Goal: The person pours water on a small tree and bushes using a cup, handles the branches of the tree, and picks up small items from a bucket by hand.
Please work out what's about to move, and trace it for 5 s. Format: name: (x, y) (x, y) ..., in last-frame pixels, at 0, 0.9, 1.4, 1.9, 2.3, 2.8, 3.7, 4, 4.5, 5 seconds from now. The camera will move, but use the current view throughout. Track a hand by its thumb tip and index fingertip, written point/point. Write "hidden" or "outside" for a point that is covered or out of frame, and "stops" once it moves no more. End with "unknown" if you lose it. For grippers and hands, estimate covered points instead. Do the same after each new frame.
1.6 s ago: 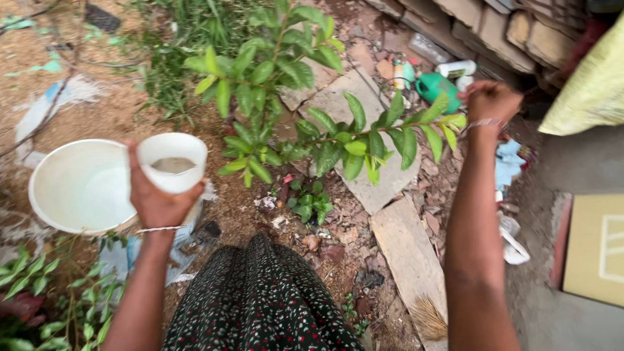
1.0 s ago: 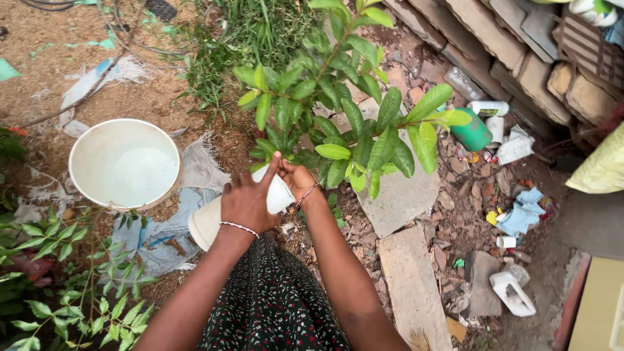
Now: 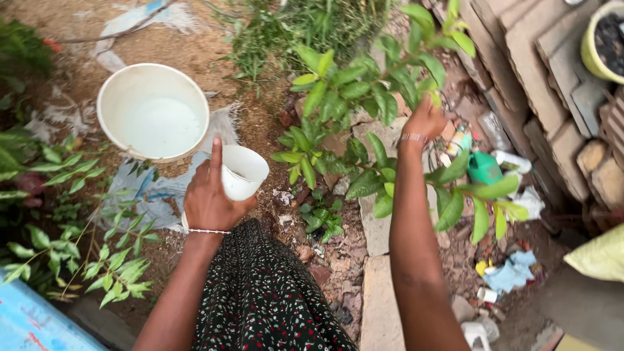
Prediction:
white plastic cup: (240, 174) (227, 197) (240, 218) (250, 204) (218, 158) (193, 141) (162, 121) (180, 106) (180, 106) hidden
small guava tree: (380, 127) (380, 127) (380, 127) (336, 163) (336, 171) (331, 171) (347, 168) (349, 171) (338, 167) (338, 167)
left hand: (252, 199)/(211, 138) (251, 215)/(193, 176) (257, 264)/(229, 214) (257, 251)/(243, 204) (210, 204)/(178, 178) unknown
right hand: (422, 95)/(422, 114) (377, 175)/(372, 171) (351, 199)/(348, 199) (375, 183)/(374, 183) (351, 201)/(352, 201) (362, 195)/(366, 190) (365, 175)/(368, 174) (362, 179)/(362, 177) (329, 198)/(328, 195) (339, 234)/(339, 225)

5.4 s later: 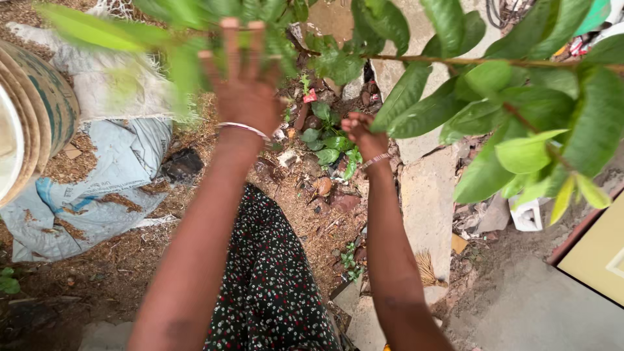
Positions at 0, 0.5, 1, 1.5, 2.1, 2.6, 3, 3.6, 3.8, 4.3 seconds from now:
small guava tree: (341, 59) (293, 29) (292, 29) (293, 29) outside outside outside outside outside outside
left hand: (281, 106)/(275, 67) (226, 102)/(201, 61) (222, 98)/(185, 65) (201, 80)/(177, 57) (356, 10)/(370, 2) outside outside outside outside outside
right hand: (351, 121)/(350, 115) (361, 40)/(355, 49) (349, 59)/(347, 62) (324, 58)/(333, 40) (272, 53)/(269, 34) (422, 31)/(425, 35) (397, 18)/(390, 24) outside (396, 18)/outside (393, 16)/(387, 21)

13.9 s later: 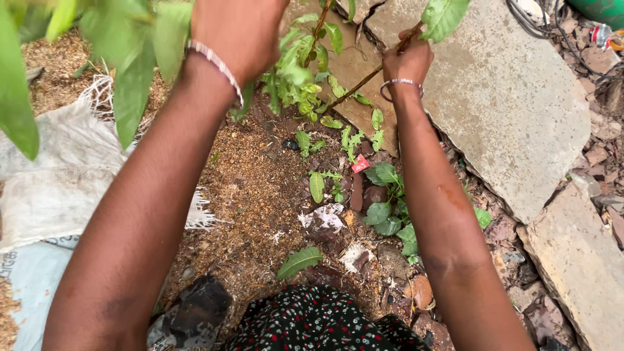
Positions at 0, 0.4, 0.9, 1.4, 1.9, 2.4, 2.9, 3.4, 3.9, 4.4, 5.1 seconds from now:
small guava tree: (307, 49) (288, 62) (290, 60) (281, 67) (290, 65) (293, 62) (298, 57) (296, 60) (296, 53) (277, 39) outside
right hand: (394, 50)/(402, 38) (385, 64)/(383, 60) (340, 74)/(364, 90) (285, 73)/(286, 86) (321, 57)/(319, 54) (308, 55)/(314, 50) (311, 58)/(311, 51) (314, 69)/(315, 64) (298, 75)/(304, 76) (295, 71)/(291, 51) (325, 55)/(317, 46)

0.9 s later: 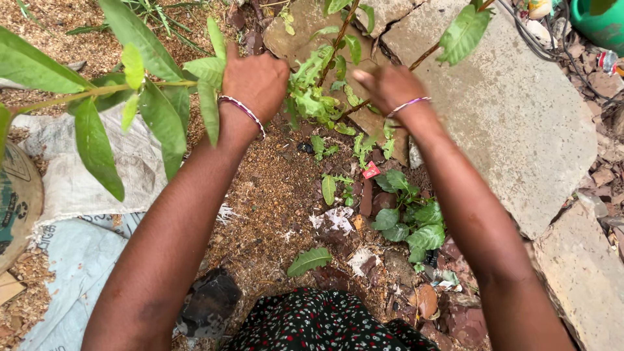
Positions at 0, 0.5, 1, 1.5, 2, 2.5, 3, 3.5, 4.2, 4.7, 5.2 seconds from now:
small guava tree: (312, 68) (303, 73) (312, 72) (314, 70) (318, 66) (316, 68) (317, 63) (302, 48) outside (335, 6) (326, 16)
left hand: (274, 68)/(268, 87) (279, 74)/(279, 80) (284, 76)/(285, 80) (297, 83)/(292, 91) (299, 84)/(292, 90) (296, 84)/(290, 87) (298, 88)/(292, 91) (336, 63)/(338, 61) (339, 43)/(334, 23) (328, 41)/(330, 38) (332, 37)/(328, 39)
right hand: (356, 83)/(377, 99) (306, 79)/(306, 91) (340, 66)/(338, 63) (327, 64)/(333, 61) (330, 68)/(330, 61) (331, 78)/(332, 74) (316, 83)/(321, 84) (314, 78)/(312, 60) (342, 66)/(335, 58) (339, 89)/(338, 91) (330, 101)/(330, 101)

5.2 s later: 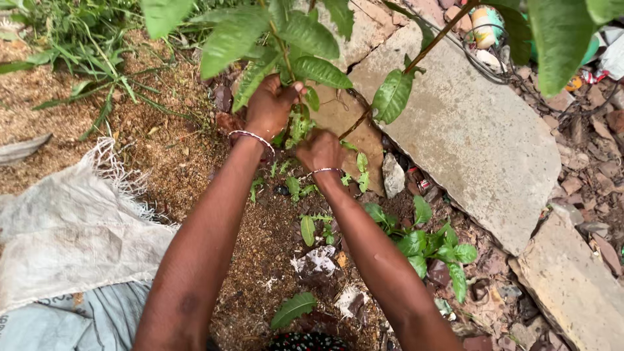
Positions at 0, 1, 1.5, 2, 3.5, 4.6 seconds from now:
small guava tree: (293, 68) (293, 79) (288, 97) (286, 109) stops
left hand: (301, 86)/(298, 87) (300, 88)/(300, 95) (287, 84)/(286, 89) (282, 96)/(283, 100) (275, 92)/(277, 102) (278, 93)/(278, 102)
right hand: (309, 142)/(309, 142) (300, 118)/(300, 124) (304, 129)/(308, 125) (319, 151)/(315, 146) (306, 156)/(306, 159) (296, 143)/(296, 149)

